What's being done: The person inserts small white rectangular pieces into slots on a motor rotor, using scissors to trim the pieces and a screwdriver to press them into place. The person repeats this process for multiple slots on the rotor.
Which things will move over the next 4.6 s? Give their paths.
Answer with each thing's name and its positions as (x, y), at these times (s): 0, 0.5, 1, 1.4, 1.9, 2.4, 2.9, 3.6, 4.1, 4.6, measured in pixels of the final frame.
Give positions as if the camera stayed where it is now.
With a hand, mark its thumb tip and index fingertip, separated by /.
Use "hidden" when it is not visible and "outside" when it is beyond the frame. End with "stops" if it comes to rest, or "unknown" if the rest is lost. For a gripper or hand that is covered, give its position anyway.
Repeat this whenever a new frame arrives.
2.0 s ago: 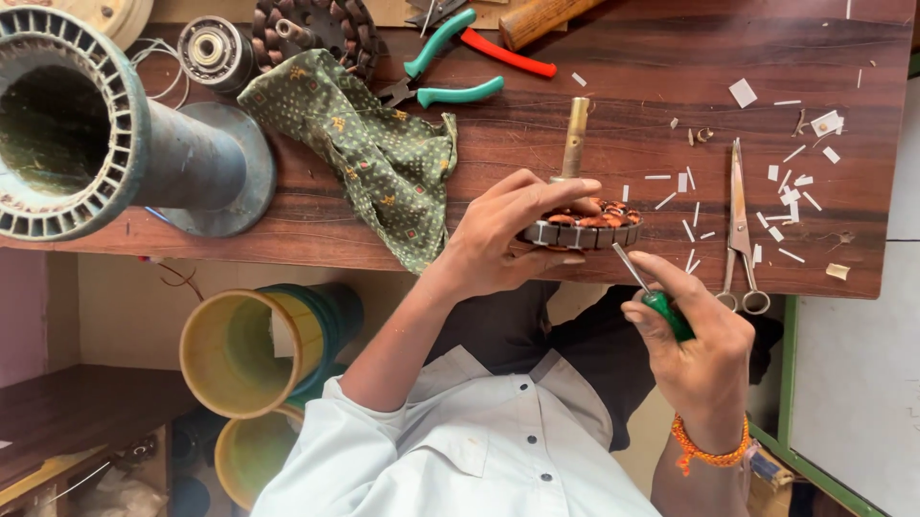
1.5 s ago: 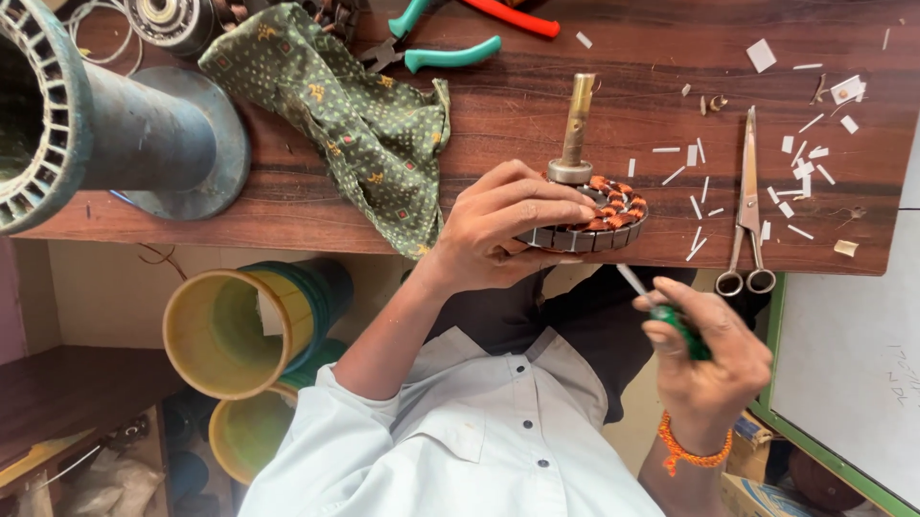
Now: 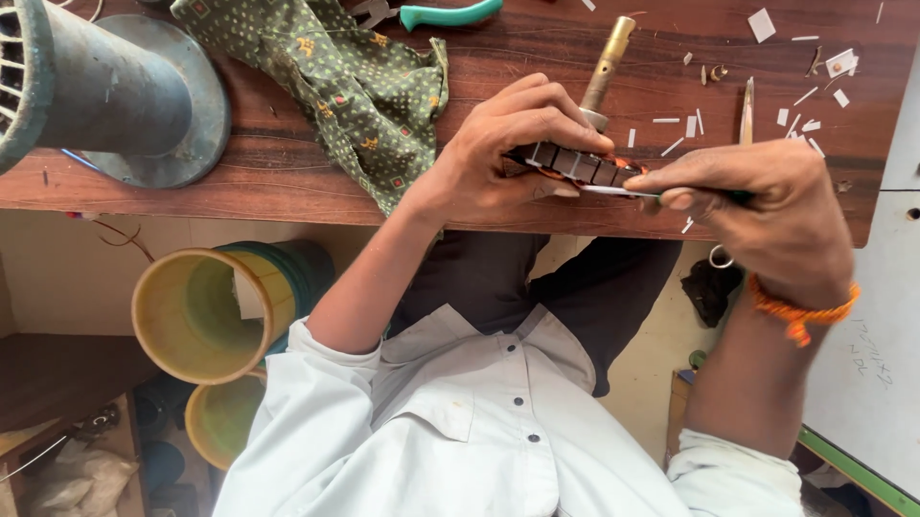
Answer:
copper-wound motor rotor with brass shaft: (578, 162) (590, 162) (593, 151) (597, 150) (593, 139) (591, 135) (601, 152) (590, 135) (604, 140) (605, 133)
green-handled screwdriver: (676, 195) (779, 134) (903, 257) (892, 256) (784, 172) (721, 167) (720, 216) (772, 123) (736, 175) (707, 214)
left hand: (578, 199)/(607, 136) (566, 188)/(601, 135) (586, 179)/(601, 133) (594, 180)/(619, 119) (594, 175)/(609, 107) (585, 165)/(612, 92) (596, 175)/(644, 117) (599, 160)/(618, 104) (595, 165)/(641, 92) (590, 156)/(627, 101)
right hand: (668, 199)/(644, 179) (781, 156)/(835, 101) (880, 287)/outside (865, 264)/(915, 216) (737, 187)/(814, 116) (683, 172)/(755, 123) (689, 220)/(745, 192) (764, 135)/(810, 84) (697, 177)/(763, 145) (668, 190)/(716, 174)

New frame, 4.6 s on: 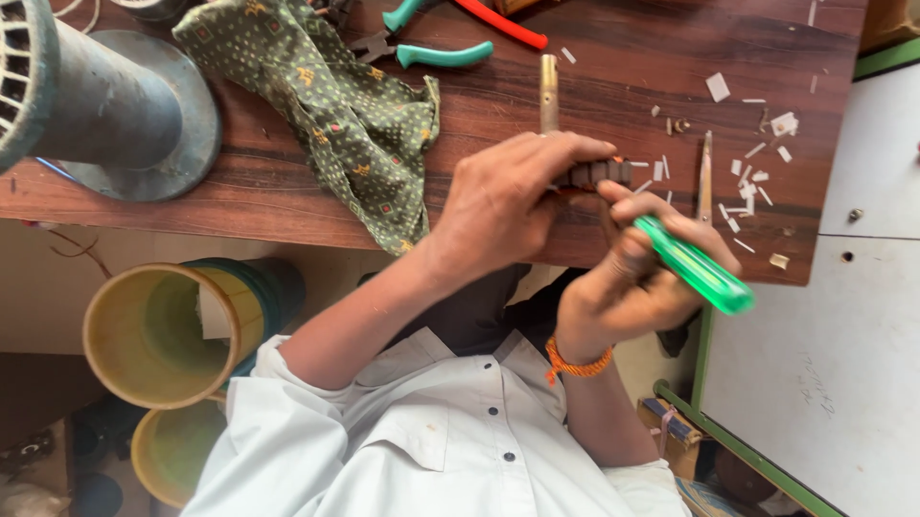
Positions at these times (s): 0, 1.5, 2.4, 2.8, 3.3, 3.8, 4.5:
copper-wound motor rotor with brass shaft: (582, 174) (563, 163) (570, 166) (577, 147) (555, 131) stops
green-handled screwdriver: (673, 251) (625, 127) stops
small white insulation paper piece: (783, 125) (783, 125) (783, 125) (796, 124) (754, 253) (626, 341) (584, 330)
small yellowish paper scrap: (779, 261) (779, 261) (779, 261) (779, 261) (769, 274) (637, 354) (660, 369)
left hand: (568, 193)/(602, 146) (562, 187)/(587, 135) (547, 184)/(582, 136) (565, 143)/(599, 92) (525, 71)/(517, 30) (587, 357)/(596, 332) (588, 333)/(580, 323)
right hand: (639, 228)/(680, 216) (586, 190)/(590, 182) (675, 192)/(653, 182) (829, 135)/(815, 92) (733, 280)/(768, 248) (627, 343)/(630, 338) (627, 334)/(644, 333)

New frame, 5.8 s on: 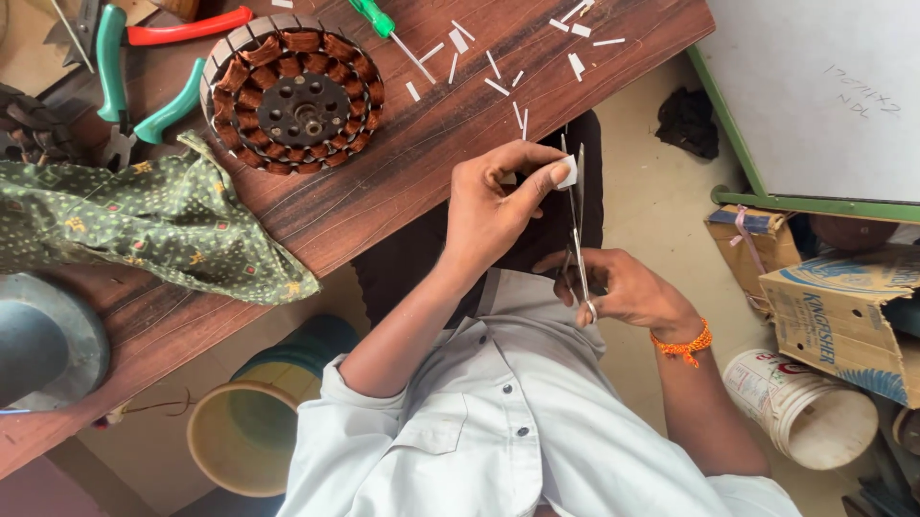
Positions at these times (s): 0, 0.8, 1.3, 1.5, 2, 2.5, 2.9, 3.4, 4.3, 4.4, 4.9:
steel scissors: (576, 237) (577, 236) (596, 248) (726, 198) (610, 163) (672, 256) (671, 270) (631, 284) (629, 267) (652, 223) (593, 170)
small white insulation paper piece: (566, 172) (562, 177) (554, 162) (575, 190) (587, 200) (597, 211) (583, 204) (567, 196) (534, 177) (530, 174) (505, 159)
left hand: (562, 169)/(563, 161) (563, 166)/(563, 165) (556, 149)/(561, 156) (574, 203)/(579, 181) (563, 234)/(588, 189) (600, 221)/(586, 204) (581, 229)/(568, 206) (578, 208)/(571, 190) (534, 183)/(532, 183) (518, 156)/(519, 153) (504, 159)/(512, 143)
right hand: (571, 325)/(542, 271) (583, 318)/(563, 276) (604, 302)/(587, 283) (662, 248)/(647, 190) (585, 209)/(589, 167) (626, 200)/(632, 177) (593, 210)/(610, 180) (580, 200)/(603, 185) (574, 181)/(593, 153) (582, 174)/(598, 151) (564, 236)/(560, 203)

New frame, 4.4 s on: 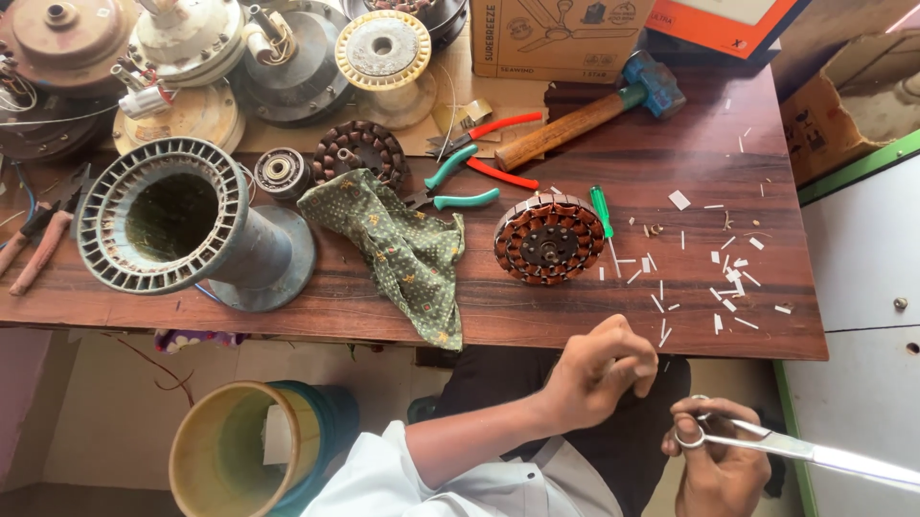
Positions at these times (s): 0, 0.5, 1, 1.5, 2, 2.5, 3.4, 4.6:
steel scissors: (783, 445) (724, 417) (636, 420) (634, 426) (630, 425) (669, 404) (627, 415) (688, 293)
small white insulation paper piece: (656, 384) (649, 364) (635, 367) (633, 370) (625, 368) (644, 341) (629, 344) (580, 331)
left hand: (650, 366)/(653, 364) (640, 361)/(650, 355) (635, 358)/(636, 356) (635, 359)/(632, 359) (628, 355)/(623, 358) (635, 339)/(629, 336) (629, 336)/(631, 334) (575, 327)/(579, 321)
right hand: (679, 415)/(698, 406) (634, 459)/(639, 431) (593, 516)/(586, 439) outside/(588, 455) (612, 516)/(596, 479) (618, 491)/(614, 437) (594, 507)/(597, 477) (589, 332)/(592, 318)

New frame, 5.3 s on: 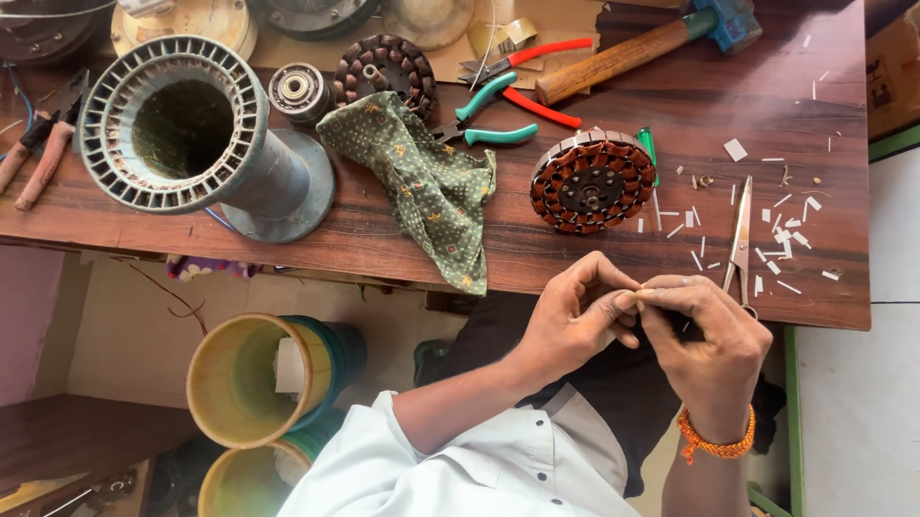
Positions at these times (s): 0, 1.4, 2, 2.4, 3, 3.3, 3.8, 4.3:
copper-wound motor rotor with brass shaft: (592, 182) (592, 182) (592, 182) (592, 182) (592, 182) (592, 182) (592, 182) (613, 210)
small white insulation paper piece: (637, 297) (650, 280) (641, 285) (630, 289) (615, 294) (623, 319) (646, 317) (699, 265)
left hand: (632, 293)/(632, 294) (635, 286)/(643, 267) (633, 284)/(632, 273) (602, 275)/(619, 263) (606, 306)/(618, 280) (610, 330)/(624, 306) (611, 310)/(622, 268) (600, 221)/(609, 182)
right hand: (641, 297)/(651, 291) (655, 275)/(670, 274) (648, 280)/(660, 275) (631, 270)/(633, 265) (627, 294)/(626, 288) (638, 318)/(633, 317) (661, 325)/(648, 316) (695, 256)/(713, 260)

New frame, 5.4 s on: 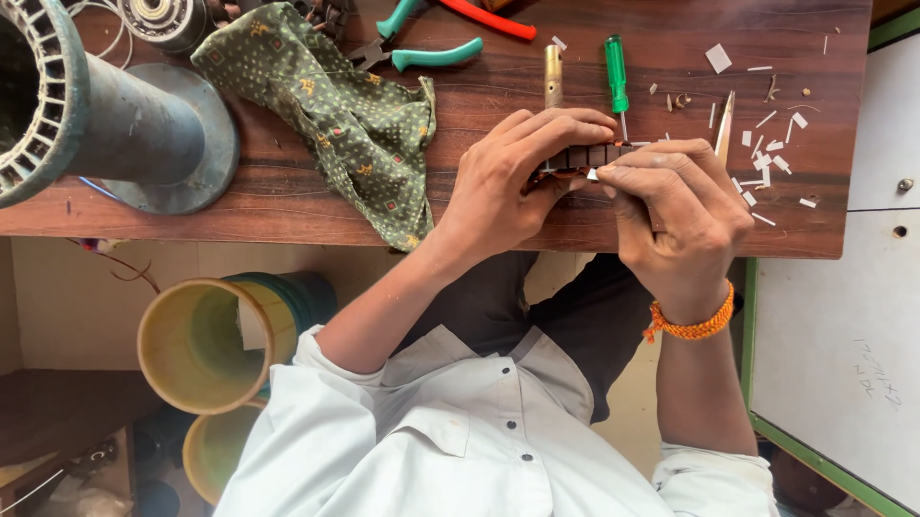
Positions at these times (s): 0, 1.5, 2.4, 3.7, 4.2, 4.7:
copper-wound motor rotor with brass shaft: (575, 158) (598, 152) (602, 176) (581, 193) (569, 177) (561, 154)
green-handled screwdriver: (618, 95) (618, 95) (618, 95) (618, 95) (618, 95) (613, 48)
small white insulation paper piece: (592, 174) (611, 166) (606, 191) hidden hidden hidden
left hand: (577, 184)/(602, 136) (603, 174)/(610, 124) (598, 210)/(616, 146) (590, 204)/(567, 169) (577, 201)/(572, 128) (539, 169)/(551, 120)
right hand: (608, 171)/(609, 173) (626, 177)/(627, 170) (601, 207)/(646, 154) (581, 202)/(603, 172) (656, 184)/(644, 144) (594, 59)/outside

